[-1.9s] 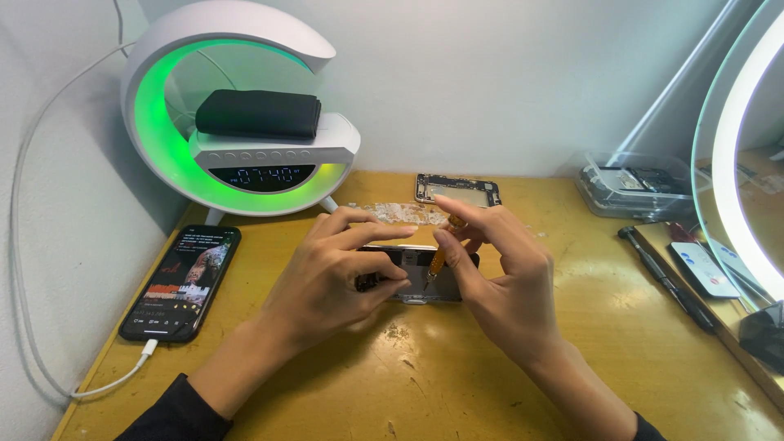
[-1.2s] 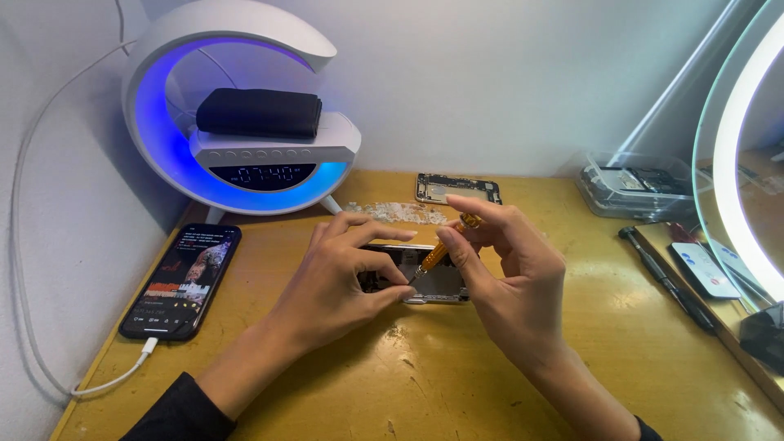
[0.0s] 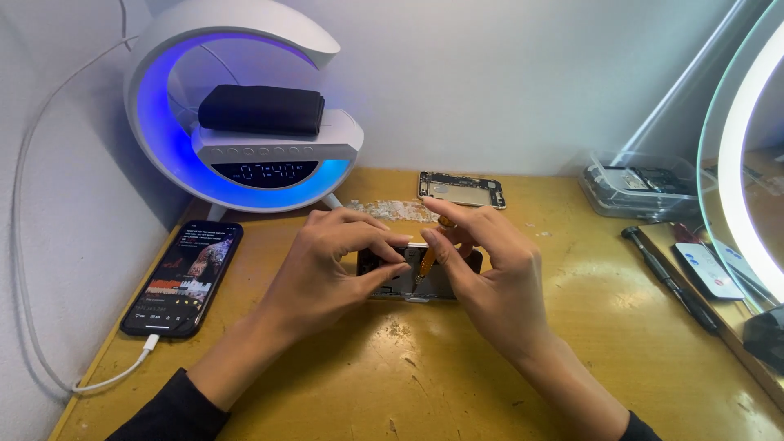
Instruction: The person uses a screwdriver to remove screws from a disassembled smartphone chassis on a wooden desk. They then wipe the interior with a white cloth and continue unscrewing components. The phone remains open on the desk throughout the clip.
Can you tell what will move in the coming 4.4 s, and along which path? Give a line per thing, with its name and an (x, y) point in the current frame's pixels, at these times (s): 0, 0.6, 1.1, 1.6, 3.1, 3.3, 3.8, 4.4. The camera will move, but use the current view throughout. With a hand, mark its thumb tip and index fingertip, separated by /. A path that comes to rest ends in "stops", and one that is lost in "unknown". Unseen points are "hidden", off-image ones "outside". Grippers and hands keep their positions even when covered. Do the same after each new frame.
left hand: (405, 272)/(409, 252) (402, 274)/(398, 265) stops
right hand: (427, 236)/(426, 202) (417, 236)/(409, 193) (410, 239)/(409, 203) (415, 239)/(416, 202) stops

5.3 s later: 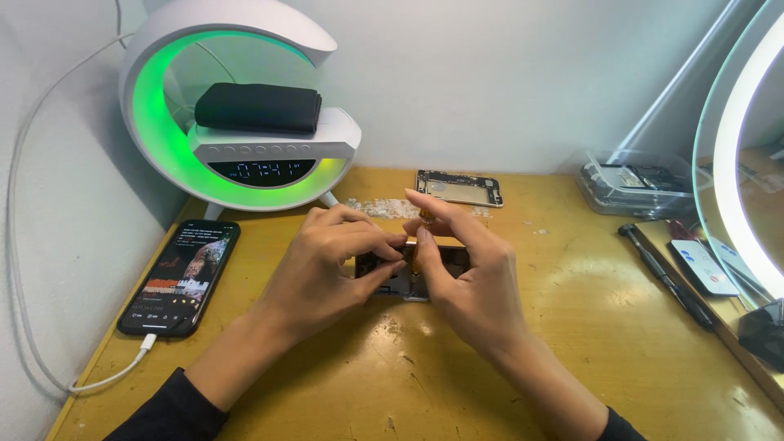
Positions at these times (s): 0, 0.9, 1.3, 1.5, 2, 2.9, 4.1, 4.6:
orange precision screwdriver: (416, 255) (417, 255) (429, 247) (436, 241) (430, 245) (597, 202) (591, 204) (587, 207)
left hand: (400, 267)/(394, 263) (400, 271)/(397, 266) (404, 283)/(391, 278) (408, 293)/(391, 283) (409, 295)/(398, 286) (496, 249)/(478, 231) (503, 254)/(474, 242) (502, 253)/(469, 242)
right hand: (420, 234)/(408, 195) (407, 239)/(415, 189) (425, 224)/(437, 193) (435, 218)/(454, 187) (428, 225)/(447, 193) (611, 173)/(633, 160) (603, 172)/(622, 158) (600, 173)/(615, 162)

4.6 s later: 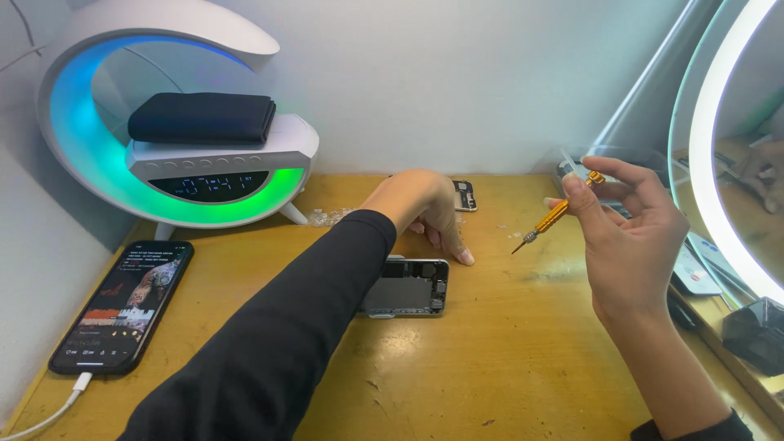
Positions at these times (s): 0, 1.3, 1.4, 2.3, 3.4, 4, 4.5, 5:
orange precision screwdriver: (556, 213) (437, 272) (432, 273) (458, 263) (365, 270) (366, 271) (366, 271) (372, 269)
left hand: (473, 264)/(441, 252) (378, 319)/(371, 314) (390, 323)/(370, 319) (422, 345)/(407, 333) (311, 283)/(295, 268) (341, 270)/(349, 273) (341, 273)/(345, 278) (341, 280)/(347, 275)
right hand: (567, 177)/(583, 164) (429, 251)/(445, 224) (426, 253)/(440, 229) (459, 236)/(475, 217) (351, 240)/(360, 219) (353, 242)/(360, 221) (352, 242)/(363, 221) (364, 237)/(370, 221)

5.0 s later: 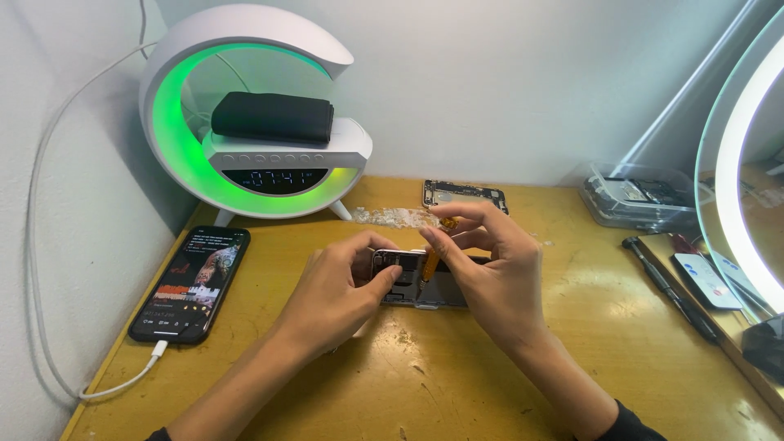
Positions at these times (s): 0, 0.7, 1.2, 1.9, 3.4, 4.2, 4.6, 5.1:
orange precision screwdriver: (432, 260) (432, 261) (431, 261) (422, 253) (420, 245) (438, 236) (424, 248) (411, 252)
left hand: (397, 270)/(401, 265) (397, 268)/(402, 267) (398, 268)/(402, 264) (399, 268)/(408, 263) (395, 268)/(401, 245) (413, 297)/(404, 294) (420, 325)/(411, 317) (373, 252)/(366, 231)
right hand: (426, 231)/(433, 217) (425, 231)/(433, 216) (422, 232)/(432, 216) (404, 247)/(408, 214) (404, 238)/(412, 200) (440, 218)/(452, 188) (422, 231)/(432, 199) (404, 239)/(416, 207)

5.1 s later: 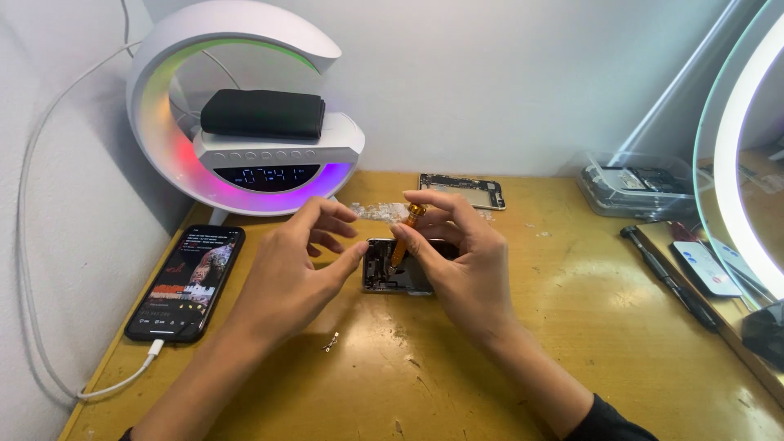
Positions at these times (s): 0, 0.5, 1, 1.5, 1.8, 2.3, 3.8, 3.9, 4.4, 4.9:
orange precision screwdriver: (402, 245) (401, 245) (402, 245) (400, 245) (400, 245) (401, 245) (389, 241) (382, 241) (389, 248) (388, 232)
left hand: (364, 246)/(357, 226) (374, 261)/(374, 266) (375, 274)/(373, 278) (376, 273)/(377, 278) (376, 274)/(376, 272) stops
right hand: (395, 233)/(406, 200) (396, 231)/(407, 201) (395, 231)/(405, 201) (395, 231)/(405, 201) (395, 231)/(406, 200) (397, 230)/(407, 201) (373, 223)/(382, 195) (375, 224)/(368, 192) (390, 222)/(372, 196) (368, 232)/(367, 194)

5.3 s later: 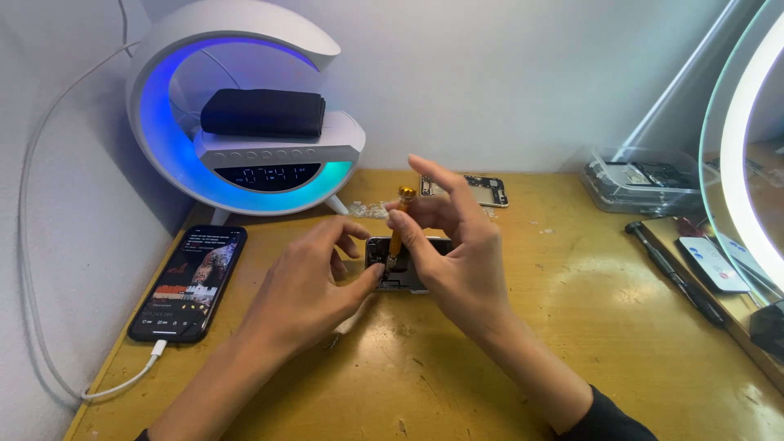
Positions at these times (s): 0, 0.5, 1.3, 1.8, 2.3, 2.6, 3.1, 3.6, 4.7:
orange precision screwdriver: (397, 235) (416, 226) (460, 207) (482, 201) (523, 206) (456, 210) (600, 167) (613, 192) (414, 250)
open smartphone chassis with silver battery bay: (415, 266) (427, 265) (427, 265) (427, 265) (426, 259) (385, 191) (391, 231) (430, 286) (432, 278)
small white plastic phone stand: (419, 292) (419, 292) (419, 292) (419, 292) (419, 292) (417, 263) (548, 201) (566, 234) (550, 200)
left hand: (379, 272)/(366, 251) (397, 282)/(387, 287) (430, 326)/(418, 321) (419, 278)/(404, 290) (379, 238)/(383, 225) (318, 191)/(322, 182) (337, 212)/(340, 209) (385, 261)/(382, 270) (398, 251)/(382, 256)
right hand: (391, 218)/(410, 164) (417, 201)/(452, 154) (458, 183)/(495, 141) (487, 168)/(520, 129) (495, 191)/(473, 183) (418, 269)/(422, 225) (549, 210)/(555, 185) (559, 239)/(577, 202) (396, 261)/(417, 209)

